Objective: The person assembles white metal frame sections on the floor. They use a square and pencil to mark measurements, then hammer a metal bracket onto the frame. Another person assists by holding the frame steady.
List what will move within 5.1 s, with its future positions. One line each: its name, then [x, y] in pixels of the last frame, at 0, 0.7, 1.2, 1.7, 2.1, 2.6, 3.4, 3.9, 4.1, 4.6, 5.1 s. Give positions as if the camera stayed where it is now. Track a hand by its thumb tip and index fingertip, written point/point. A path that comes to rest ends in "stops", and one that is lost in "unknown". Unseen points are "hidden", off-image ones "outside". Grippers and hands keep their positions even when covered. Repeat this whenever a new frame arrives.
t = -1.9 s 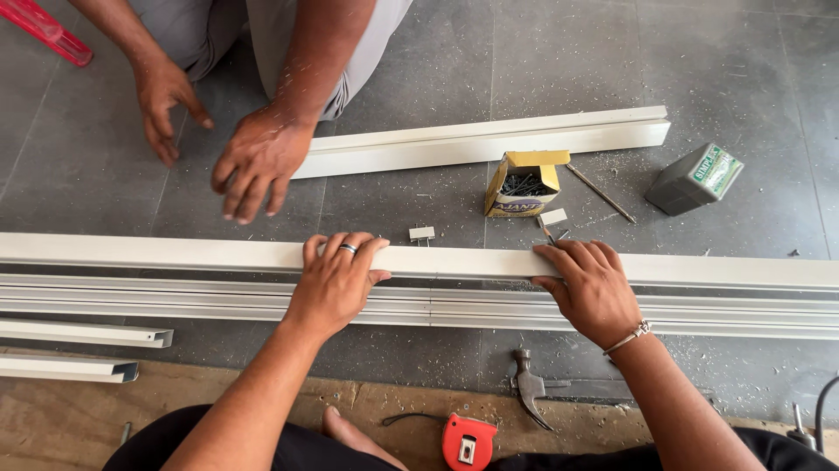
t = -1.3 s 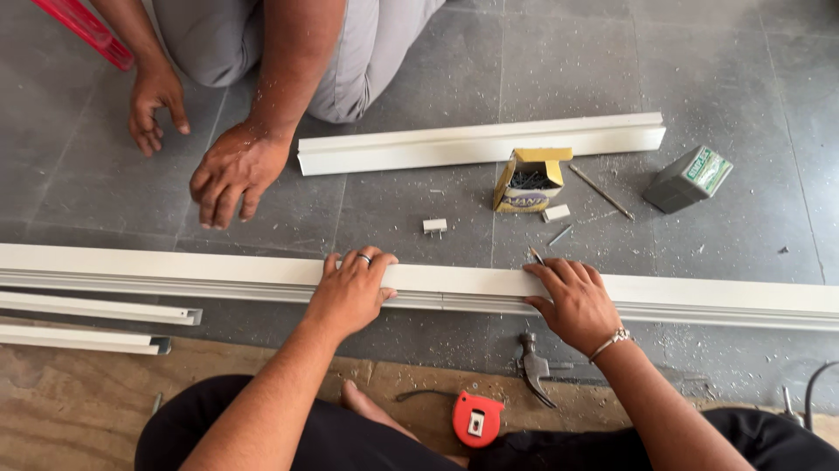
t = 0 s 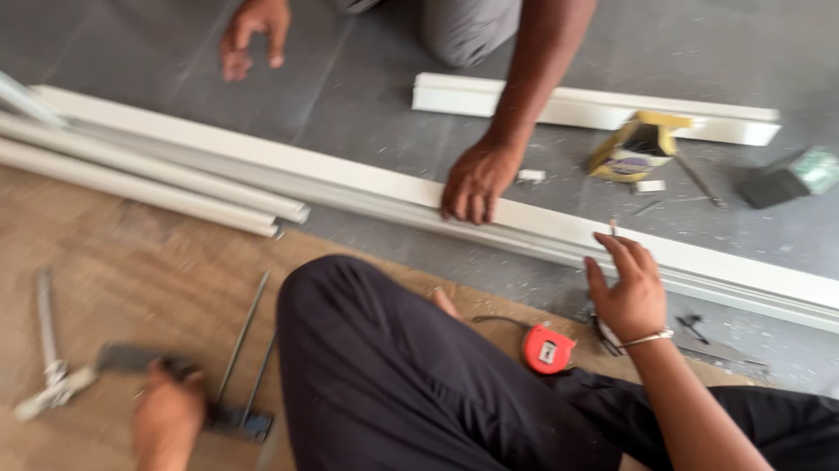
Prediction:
metal try square: [155, 364] [492, 213] [470, 244] [487, 284] [483, 287] [498, 261] [503, 227] stops
short pencil: [613, 230] [661, 232] [618, 237] [611, 238] [600, 237] [617, 231] [578, 224] stops
left hand: [203, 364]/[152, 352] [479, 265]/[490, 228] [476, 265]/[469, 245] [483, 307]/[476, 286] [460, 300]/[473, 283] [471, 255]/[491, 251] [488, 286]/[496, 244] [499, 288]/[511, 239] stops
right hand: [587, 260]/[598, 234] [624, 257]/[642, 232] [593, 262]/[604, 240] [591, 261]/[593, 243] [583, 259]/[585, 242] [596, 253]/[600, 236] [545, 277]/[569, 225] stops

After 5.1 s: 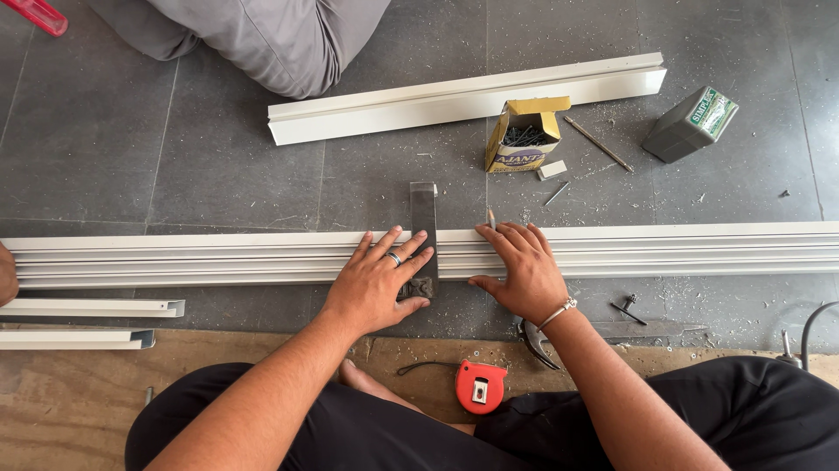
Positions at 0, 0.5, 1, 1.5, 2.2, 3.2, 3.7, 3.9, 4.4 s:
short pencil: [492, 220] [492, 222] [499, 232] [497, 232] [496, 232] [492, 247] [491, 247] [490, 245] [458, 239]
right hand: [471, 284]/[481, 225] [472, 283]/[481, 226] [494, 253]/[493, 247] [493, 252]/[491, 246] [492, 253]/[491, 247] [481, 246]/[480, 224] [481, 246]/[481, 224] [480, 246]/[480, 226] [453, 242]/[451, 226]

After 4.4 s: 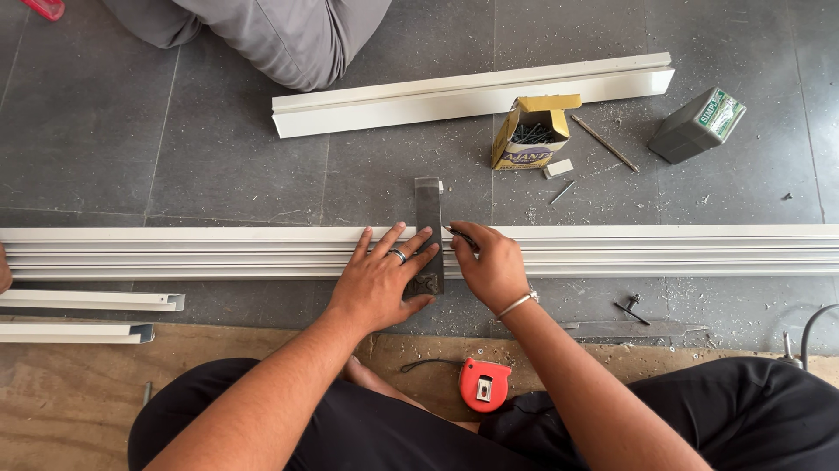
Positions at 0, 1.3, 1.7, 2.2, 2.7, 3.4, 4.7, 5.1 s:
metal try square: [429, 237] [434, 235] [433, 234] [432, 230] [433, 229] [97, 294] hidden hidden
short pencil: [461, 235] [464, 241] [463, 246] [461, 223] [460, 249] [545, 235] hidden hidden
left hand: [434, 304]/[434, 247] [437, 303]/[438, 247] [438, 302]/[437, 246] [438, 298]/[437, 240] [434, 296]/[437, 239] [109, 371]/[90, 321] [375, 266]/[364, 266] [368, 258]/[358, 259]
right hand: [456, 239]/[454, 223] [460, 239]/[457, 230] [459, 246]/[456, 238] [462, 220]/[454, 213] [457, 250]/[453, 241] [542, 245]/[533, 231] [533, 248]/[535, 240] [540, 246]/[543, 228]

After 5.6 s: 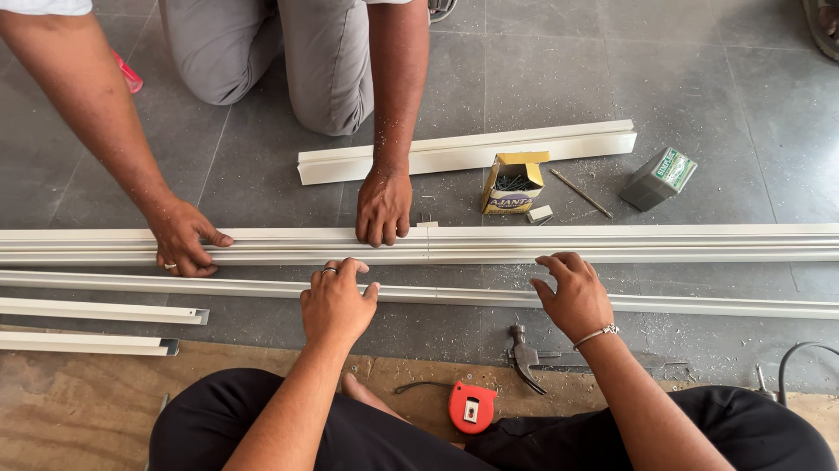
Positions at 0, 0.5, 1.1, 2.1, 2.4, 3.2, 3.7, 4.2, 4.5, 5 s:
long white metal frame section: [429, 233] [429, 233] [429, 233] [429, 233] [429, 233] [429, 236] [436, 265] [440, 265] [441, 265] [420, 267]
pair of long white metal frame sections: [429, 251] [429, 251] [429, 251] [435, 251] [436, 262] [434, 279] [439, 282] [440, 281] [441, 281] [420, 284]
left hand: [375, 288]/[360, 272] [372, 290]/[356, 263] [369, 291]/[354, 261] [364, 283]/[348, 248] [356, 281]/[338, 260] [384, 290]/[365, 262] [387, 292]/[363, 259] [390, 289]/[381, 251] [395, 288]/[389, 248] [140, 454]/[91, 447]
right hand: [534, 282]/[539, 262] [534, 278]/[541, 259] [532, 278]/[541, 259] [526, 278]/[539, 244] [530, 278]/[540, 251] [503, 245]/[504, 216] [501, 283]/[510, 258] [496, 291]/[495, 254] [497, 293]/[491, 255] [473, 333]/[473, 317]

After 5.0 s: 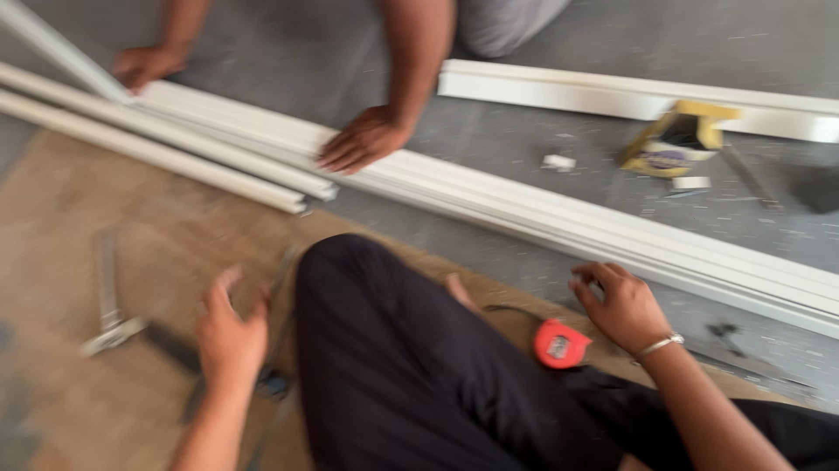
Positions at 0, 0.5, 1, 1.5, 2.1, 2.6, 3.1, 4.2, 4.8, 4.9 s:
metal try square: [177, 353] [165, 342] [190, 385] [531, 189] [537, 204] [538, 212] [543, 216] stops
short pencil: hidden hidden hidden [646, 267] [639, 260] hidden hidden hidden [623, 259] [608, 251]
left hand: [267, 287]/[234, 268] [208, 336]/[162, 329] [179, 347]/[115, 362] [524, 249]/[520, 178] [500, 266]/[529, 205] [519, 275]/[532, 220] [517, 280]/[538, 224] [521, 282]/[543, 227] stops
right hand: [574, 286]/[577, 272] [563, 329]/[576, 311] [595, 273]/[605, 262] [639, 263]/[619, 255] [628, 252]/[613, 246] [583, 250]/[608, 222] [581, 251]/[604, 224] [594, 247]/[612, 224] [643, 235]/[618, 251] [621, 236]/[604, 245]

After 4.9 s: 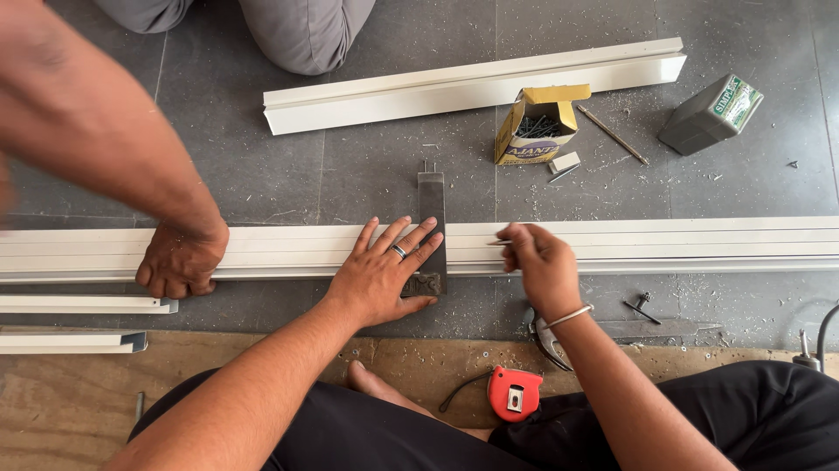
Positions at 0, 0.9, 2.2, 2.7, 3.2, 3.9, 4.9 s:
metal try square: [431, 235] [436, 234] [436, 234] [437, 233] [437, 234] [438, 235] [377, 211]
short pencil: [505, 243] [469, 233] [467, 232] [470, 277] [464, 232] [469, 276] [556, 253]
left hand: [433, 304]/[438, 236] [440, 303]/[443, 236] [441, 302]/[444, 236] [440, 303]/[444, 235] [441, 302]/[444, 235] [438, 304]/[443, 234] [355, 281]/[358, 215]
right hand: [512, 226]/[500, 237] [460, 231]/[463, 223] [460, 231]/[462, 226] [460, 271]/[460, 266] [460, 232]/[458, 223] [466, 269]/[463, 263] [556, 258]/[551, 244]

